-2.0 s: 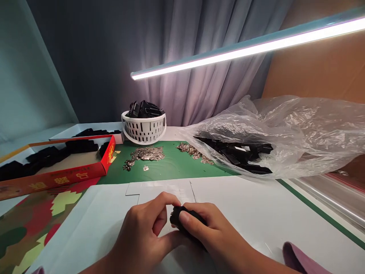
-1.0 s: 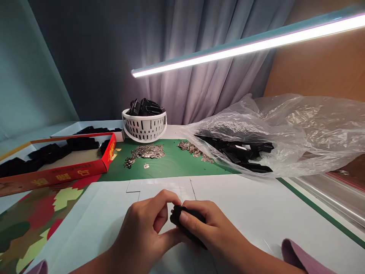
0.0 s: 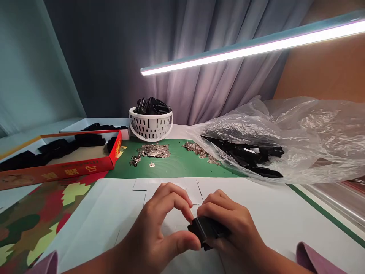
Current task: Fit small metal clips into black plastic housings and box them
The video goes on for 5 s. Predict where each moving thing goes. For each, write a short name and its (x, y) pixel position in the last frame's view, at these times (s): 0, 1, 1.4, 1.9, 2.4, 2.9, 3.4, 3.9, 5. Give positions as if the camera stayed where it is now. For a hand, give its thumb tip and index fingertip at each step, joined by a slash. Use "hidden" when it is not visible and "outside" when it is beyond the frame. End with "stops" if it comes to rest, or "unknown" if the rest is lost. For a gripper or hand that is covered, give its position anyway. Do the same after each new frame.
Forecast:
black plastic housing: (208, 231) (206, 219) (204, 221) (206, 217) (203, 213) (198, 211) (187, 202) (190, 223) (188, 220)
small metal clip: hidden hidden hidden hidden hidden hidden (218, 188) (217, 211) (213, 208)
left hand: (202, 237)/(190, 224) (197, 225)/(184, 217) (195, 230)/(180, 217) (193, 210)/(183, 216) (191, 200)/(188, 195) (183, 216)/(194, 207) (180, 213)/(185, 197) (179, 236)/(205, 199) (185, 245)/(214, 203)
right hand: (198, 225)/(201, 228) (195, 212)/(199, 217) (193, 215)/(198, 218) (195, 228)/(182, 203) (196, 149)/(202, 151) (198, 150)/(202, 152) (217, 192)/(211, 184) (218, 212)/(219, 214) (216, 214)/(211, 203)

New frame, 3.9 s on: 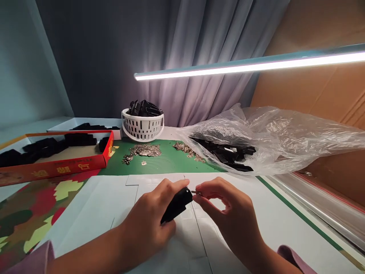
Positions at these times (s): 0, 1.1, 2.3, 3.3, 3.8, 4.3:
left hand: (167, 217)/(188, 186) (172, 222)/(195, 188) (180, 213)/(191, 187) (178, 212)/(194, 189) (179, 217)/(197, 195) (178, 208)/(189, 188)
right hand: (197, 194)/(197, 194) (196, 195)/(193, 189) (199, 193)/(194, 201) (196, 194)/(196, 197) (190, 198)/(189, 209) (201, 189)/(200, 194)

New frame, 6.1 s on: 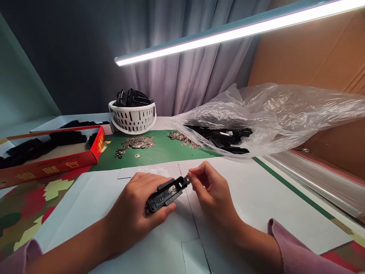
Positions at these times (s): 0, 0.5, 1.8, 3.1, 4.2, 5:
black plastic housing: (167, 195) (166, 194) (164, 186) (168, 198) (197, 202) (191, 217)
left hand: (170, 201)/(177, 187) (170, 198)/(177, 185) (170, 191)/(173, 178) (169, 202)/(178, 180) (183, 213)/(183, 190) (174, 201)/(186, 190)
right hand: (190, 173)/(193, 180) (189, 172)/(183, 166) (193, 185)/(191, 186) (189, 175)/(191, 185) (183, 173)/(173, 173) (175, 196)/(171, 209)

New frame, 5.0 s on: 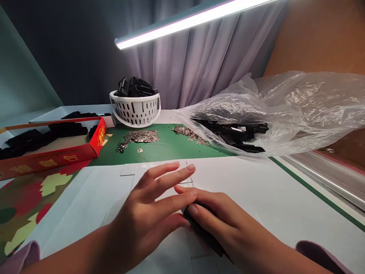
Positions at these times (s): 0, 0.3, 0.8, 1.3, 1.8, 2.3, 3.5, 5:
black plastic housing: (203, 229) (205, 232) (205, 234) (205, 233) (204, 233) (204, 231) (203, 230) (194, 230)
left hand: (182, 207)/(197, 196) (180, 206)/(196, 196) (180, 207)/(194, 199) (180, 205)/(195, 198) (181, 206)/(194, 197) (183, 208)/(195, 199) (182, 209)/(195, 202) (188, 248)/(183, 219)
right hand: (183, 201)/(177, 216) (186, 203)/(184, 220) (187, 202)/(183, 224) (187, 201)/(177, 219) (187, 197)/(173, 216) (186, 205)/(180, 225) (187, 209)/(181, 221) (195, 239)/(175, 176)

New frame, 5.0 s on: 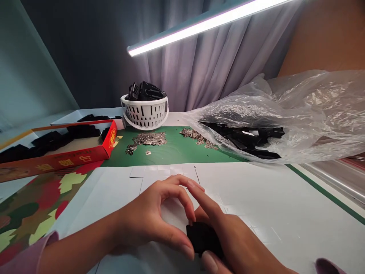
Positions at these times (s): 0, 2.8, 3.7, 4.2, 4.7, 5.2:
black plastic housing: (205, 240) (203, 193) (206, 194) (204, 196) (201, 201) (207, 186)
left hand: (200, 259)/(194, 227) (186, 193)/(182, 186) (188, 191)/(186, 185) (186, 194)/(189, 192) (180, 186)/(186, 183) (182, 185)/(182, 191)

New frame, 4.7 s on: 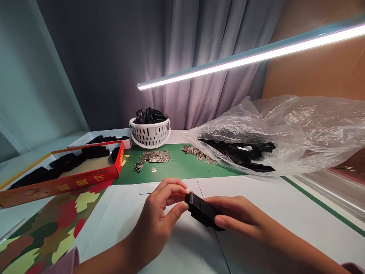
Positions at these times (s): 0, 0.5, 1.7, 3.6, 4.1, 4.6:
black plastic housing: (204, 212) (208, 198) (199, 193) (298, 243) hidden hidden
left hand: (186, 198)/(191, 196) (187, 197)/(188, 202) (188, 194)/(188, 197) unknown
right hand: (212, 217)/(195, 209) (220, 193)/(221, 188) (220, 183)/(216, 190) (275, 202)/(290, 213) (261, 147)/(259, 145) (259, 124)/(257, 120)

